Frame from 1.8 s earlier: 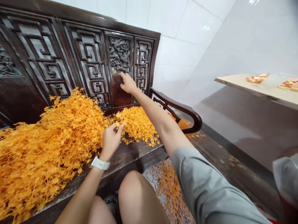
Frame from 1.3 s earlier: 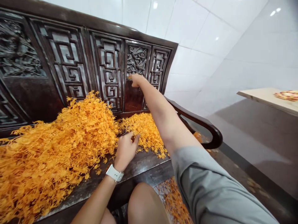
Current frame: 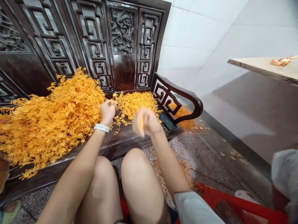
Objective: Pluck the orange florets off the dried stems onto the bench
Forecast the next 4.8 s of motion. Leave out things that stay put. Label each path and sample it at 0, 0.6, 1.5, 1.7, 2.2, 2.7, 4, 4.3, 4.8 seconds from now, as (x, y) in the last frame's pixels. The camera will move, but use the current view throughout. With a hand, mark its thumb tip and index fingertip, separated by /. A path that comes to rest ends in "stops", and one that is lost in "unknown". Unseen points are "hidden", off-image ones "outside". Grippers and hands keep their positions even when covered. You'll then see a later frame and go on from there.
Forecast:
nearly stripped orange stem: (116, 117) (121, 123) (115, 121) (116, 119) (116, 128) (114, 133) (114, 131) (119, 129) (117, 130)
left hand: (116, 101)/(116, 104) (127, 106)/(126, 106) (120, 102)/(119, 103) (125, 106)/(125, 107) (123, 111)/(123, 113) (127, 112)/(119, 118) (118, 99)/(126, 109) (130, 113)/(130, 112) (128, 113)/(124, 112)
right hand: (138, 125)/(136, 128) (135, 101)/(137, 103) (131, 107)/(130, 104) (135, 108)/(134, 107) (126, 144)/(125, 147) (129, 117)/(129, 116) (124, 117)/(124, 118) (126, 112)/(128, 117) (122, 117)/(125, 121)

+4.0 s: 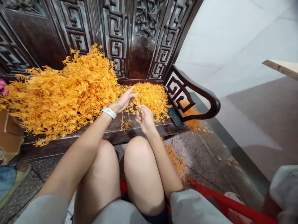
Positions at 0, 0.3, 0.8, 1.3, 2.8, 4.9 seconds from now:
left hand: (135, 86)/(141, 98) (145, 102)/(145, 101) (142, 102)/(138, 100) (136, 96)/(131, 96) (144, 100)/(141, 101) (110, 96)/(98, 89)
right hand: (139, 105)/(139, 107) (142, 101)/(142, 107) (137, 105)/(139, 110) (150, 96)/(146, 102) unknown

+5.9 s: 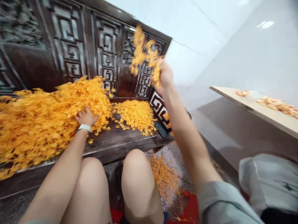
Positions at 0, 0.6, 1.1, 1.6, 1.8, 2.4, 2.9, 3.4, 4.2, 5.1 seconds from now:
branched sprig of orange florets: (146, 57) (140, 109) (128, 113) (127, 119) (127, 124) (118, 111) (119, 118) (110, 108) (136, 123) (110, 109)
left hand: (100, 113)/(86, 106) (145, 103)/(145, 105) (136, 111)/(130, 111) (139, 112)/(136, 118) (137, 109)/(134, 115) (116, 95)/(115, 105) (125, 100)/(123, 108) (108, 94)/(109, 106) (145, 130)/(143, 123) (114, 102)/(113, 105)
right hand: (160, 52)/(155, 56) (139, 118)/(138, 123) (149, 112)/(145, 113) unknown

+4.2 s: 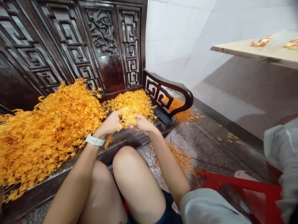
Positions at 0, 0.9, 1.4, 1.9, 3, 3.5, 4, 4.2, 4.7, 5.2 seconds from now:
branched sprig of orange florets: (124, 121) (96, 112) (97, 114) (99, 118) (108, 118) (106, 117) (98, 113) (100, 117) (101, 114) (102, 114)
left hand: (133, 127)/(132, 119) (99, 103)/(97, 106) (102, 104)/(100, 106) (105, 105)/(103, 107) (120, 116)/(114, 117) (110, 112)/(104, 114) (104, 108)/(97, 114) (106, 109)/(97, 115) (110, 108)/(104, 114) (111, 109)/(106, 114)
right hand: (126, 121)/(133, 123) (117, 159)/(119, 162) (120, 111)/(121, 108) (118, 122)/(119, 120) (126, 112)/(128, 113) (117, 119)/(120, 124) (116, 126)/(120, 131) (120, 102)/(120, 101) (129, 110)/(131, 107) (122, 116)/(128, 114)

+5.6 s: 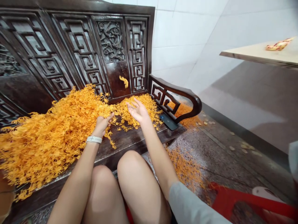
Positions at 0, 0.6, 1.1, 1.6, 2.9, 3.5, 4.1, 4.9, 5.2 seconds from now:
branched sprig of orange florets: (107, 118) (115, 118) (112, 119) (110, 119) (116, 118) (106, 120) (114, 122) (103, 119) (104, 121)
left hand: (117, 114)/(111, 119) (121, 111)/(118, 114) unknown
right hand: (134, 101)/(135, 102) (122, 114)/(125, 115) (123, 161)/(120, 158) (128, 115)/(128, 115) (129, 114)/(131, 116) (120, 133)/(119, 132) (123, 117)/(125, 116) (137, 172)/(131, 167) (128, 108)/(123, 111)

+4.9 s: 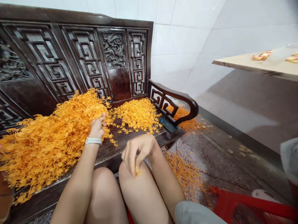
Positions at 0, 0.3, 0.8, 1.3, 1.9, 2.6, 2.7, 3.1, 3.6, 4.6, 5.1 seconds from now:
branched sprig of orange florets: (105, 121) (106, 122) (115, 122) (113, 122) (111, 122) (122, 124) (123, 126) (120, 125) (115, 122) (113, 126) (122, 119)
left hand: (109, 114)/(102, 117) (110, 112)/(106, 114) (126, 118)/(121, 119) (124, 116)/(120, 120) (117, 111)/(118, 113) (132, 116)/(130, 117) (133, 116)/(129, 118) (130, 116)/(125, 117) (120, 112)/(116, 113) (124, 122)/(116, 123) (123, 115)/(121, 112)
right hand: (140, 167)/(134, 164) (129, 110)/(125, 113) (124, 118)/(125, 118) (119, 122)/(122, 123) (169, 144)/(158, 140) (138, 115)/(138, 117) (139, 114)/(136, 116) (129, 119)/(131, 120) (122, 131)/(126, 130) (129, 117)/(132, 111) (135, 116)/(136, 118)

